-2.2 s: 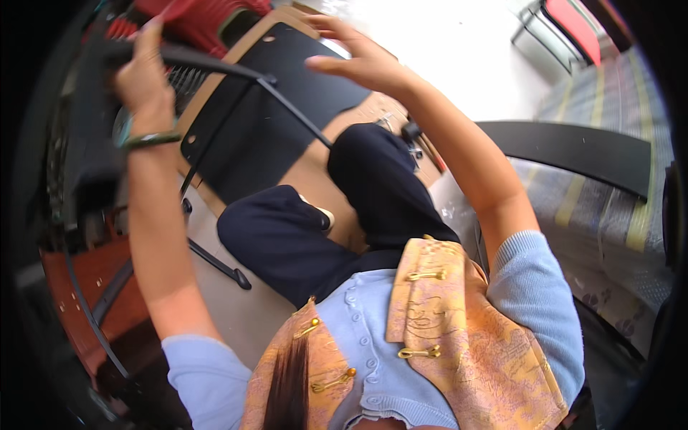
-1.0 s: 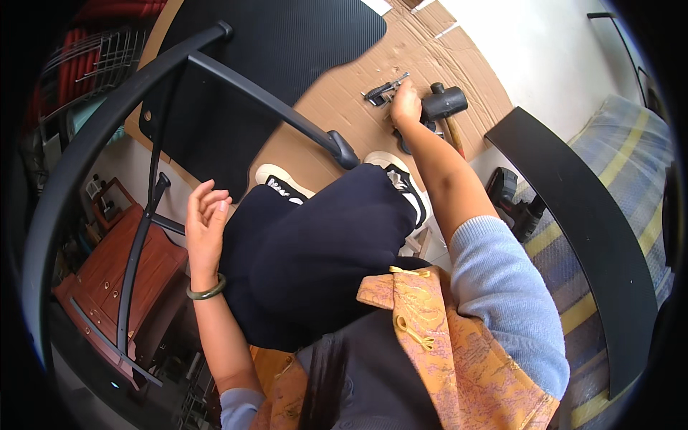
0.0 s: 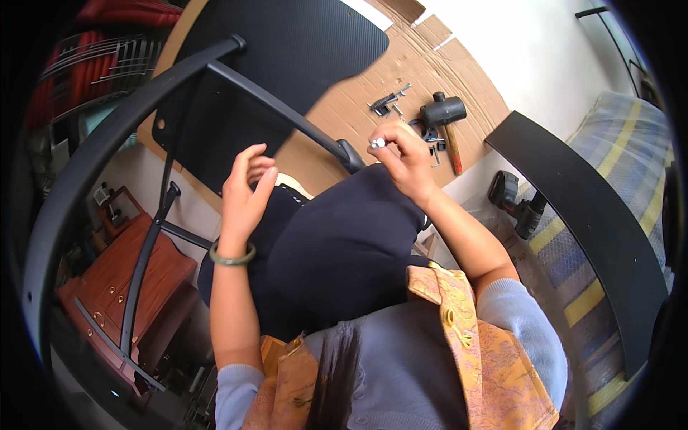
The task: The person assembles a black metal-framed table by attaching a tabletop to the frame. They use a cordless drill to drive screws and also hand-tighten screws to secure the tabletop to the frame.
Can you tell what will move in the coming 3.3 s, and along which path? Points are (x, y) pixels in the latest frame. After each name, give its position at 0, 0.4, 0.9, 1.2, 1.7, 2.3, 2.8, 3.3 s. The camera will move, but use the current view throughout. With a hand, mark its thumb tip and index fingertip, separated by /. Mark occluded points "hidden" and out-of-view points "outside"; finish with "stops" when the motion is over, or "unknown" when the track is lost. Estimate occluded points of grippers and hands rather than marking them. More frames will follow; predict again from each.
black metal table frame: (206, 61) (206, 61) (206, 61) (112, 86) (195, 61) (203, 68) (201, 76) (193, 89)
silver screws: (377, 143) (416, 147) hidden (38, 221) hidden hidden hidden hidden
left hand: (274, 170)/(266, 147) (266, 188)/(257, 170) (132, 357)/(115, 349) (80, 284)/(52, 265) (56, 275)/(37, 267) (49, 272)/(32, 273) (43, 271)/(41, 271) (48, 247)/(44, 231)
right hand: (374, 146)/(377, 141) (406, 174)/(409, 153) unknown

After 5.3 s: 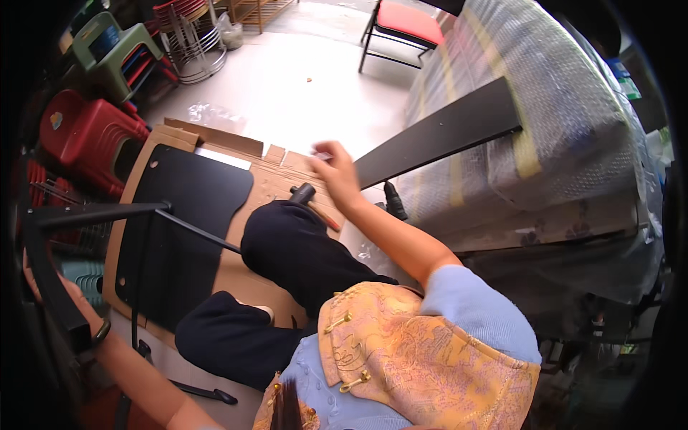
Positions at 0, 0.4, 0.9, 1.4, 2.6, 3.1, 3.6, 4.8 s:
long narrow black panel: (441, 131) (440, 141) (411, 79) (476, 152) outside (158, 429) outside (158, 371)
left hand: (39, 250)/(31, 239) (61, 278)/(57, 268) (158, 321)/(152, 312) (357, 376)/(350, 318) outside/(196, 414) (164, 429)/(157, 413) outside/(120, 417) (142, 407)/(139, 389)
right hand: (276, 148)/(282, 132) (437, 141)/(444, 139) (423, 88)/(431, 80) unknown

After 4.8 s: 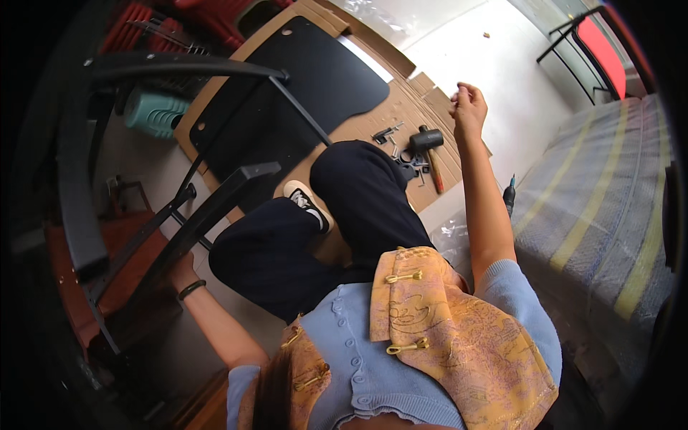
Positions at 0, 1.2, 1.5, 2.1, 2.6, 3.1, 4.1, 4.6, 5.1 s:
long narrow black panel: (188, 231) (173, 252) (165, 220) (154, 171) (146, 154) (157, 150) (153, 151) (161, 176) (168, 185)
black cordless drill: (509, 198) (502, 194) (501, 131) (463, 74) (477, 64) (475, 69) (458, 72) (448, 61) (457, 62)
left hand: (151, 256)/(159, 239) (164, 261)/(161, 236) (154, 275)/(144, 252) (137, 234)/(128, 212) (127, 209)/(122, 190) (142, 177)/(143, 174) (144, 174)/(134, 172) (148, 189)/(148, 192) (146, 202)/(148, 202)
right hand: (459, 87)/(457, 83) (495, 190)/(498, 192) (496, 128)/(495, 130) (464, 84)/(460, 47) (468, 87)/(464, 56) (469, 89)/(466, 58) (457, 90)/(455, 56) (446, 82)/(439, 52) (454, 91)/(446, 62)

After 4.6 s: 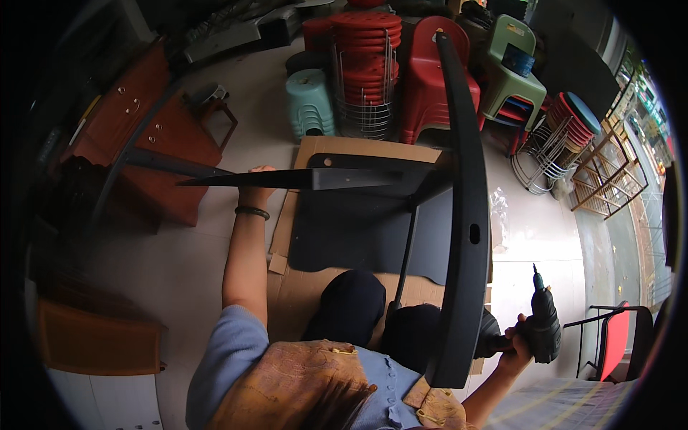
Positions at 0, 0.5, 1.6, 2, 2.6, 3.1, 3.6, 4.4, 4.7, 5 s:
long narrow black panel: (290, 178) (287, 191) (338, 272) (321, 320) (320, 314) (303, 292) (322, 179) (315, 146) stops
black cordless drill: (529, 333) (531, 333) (434, 357) (351, 340) (381, 318) (358, 390) (521, 348) (551, 241) (550, 243) (549, 228)
left hand: (272, 172)/(267, 173) (257, 175)/(260, 179) (306, 251)/(309, 254) (328, 264)/(339, 263) (275, 285)/(299, 295) (306, 271)/(329, 266) (317, 183)/(336, 177) (260, 143)/(275, 124) (254, 144)/(270, 121) (250, 141)/(270, 118)
right hand: (517, 338)/(527, 316) (514, 342)/(523, 321) (406, 391)/(426, 333) (335, 375)/(346, 312) (365, 362)/(365, 301) (358, 382)/(355, 371) (498, 363)/(518, 341) (539, 269)/(547, 223) (538, 269)/(546, 221) (538, 257)/(543, 207)

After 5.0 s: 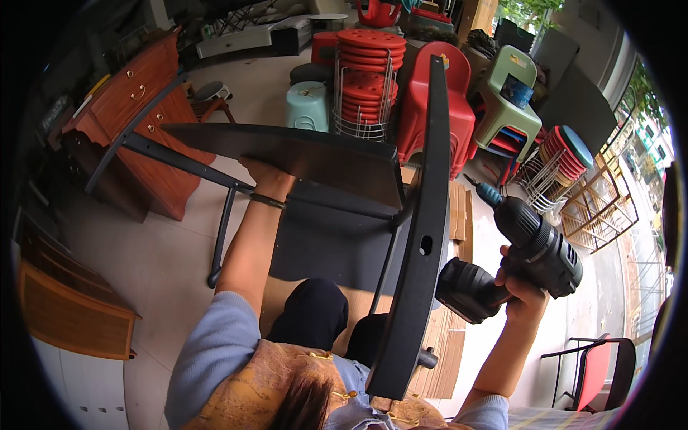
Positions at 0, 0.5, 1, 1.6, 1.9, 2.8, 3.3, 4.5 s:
long narrow black panel: (301, 154) (291, 153) (291, 150) (287, 149) stops
black cordless drill: (527, 258) (523, 250) (523, 236) (527, 230) (530, 227) (534, 211) (531, 216) (523, 220)
left hand: (240, 144)/(261, 125) (235, 136)/(256, 129) (231, 138)/(251, 127) (225, 140)/(247, 125) (225, 140)/(246, 125) (220, 138)/(243, 121) (218, 140)/(238, 124) (224, 136)/(239, 122)
right hand: (512, 287)/(522, 236) (507, 283)/(512, 238) (516, 270)/(511, 223) (519, 263)/(514, 216) (523, 260)/(516, 212) (527, 244)/(516, 203) (523, 253)/(517, 207) (511, 249)/(509, 203)

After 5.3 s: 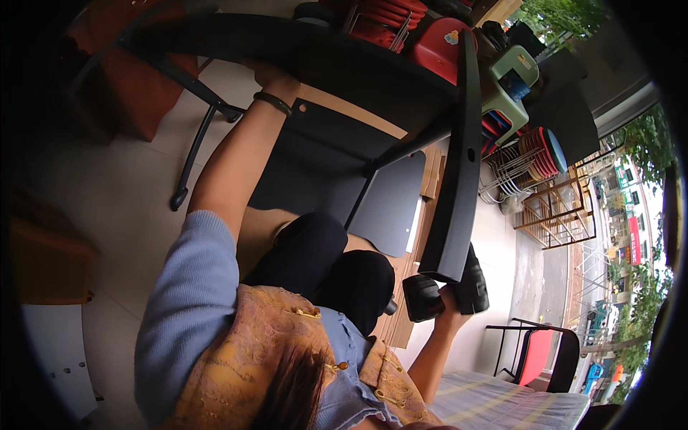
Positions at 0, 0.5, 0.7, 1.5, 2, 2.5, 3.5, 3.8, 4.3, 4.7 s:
black metal table frame: (374, 167) (374, 167) (374, 167) (374, 167) (374, 167) (374, 167) (374, 167) (374, 167) (374, 167) (355, 151)
long narrow black panel: (306, 59) (313, 57) (313, 56) (311, 67) (309, 64) (314, 63) (307, 59) (298, 56) (257, 48) (248, 43)
black cordless drill: (457, 292) (324, 295) (323, 282) stops
left hand: (248, 47)/(273, 29) (252, 42)/(280, 28) (251, 42)/(280, 28) (262, 43)/(296, 37) (242, 52)/(272, 37) (241, 53)/(273, 39) (249, 62)/(276, 53) (248, 65)/(275, 55) (209, 48)/(203, 47) (136, 31)/(131, 22)
right hand: (444, 292)/(459, 272) (327, 318)/(313, 290) (369, 264)/(367, 244) (452, 137)/(451, 126) (446, 150)/(446, 136) (446, 144)/(448, 132) (469, 150)/(472, 137) (408, 70)/outside (377, 80)/(392, 63) (381, 81)/(393, 64)

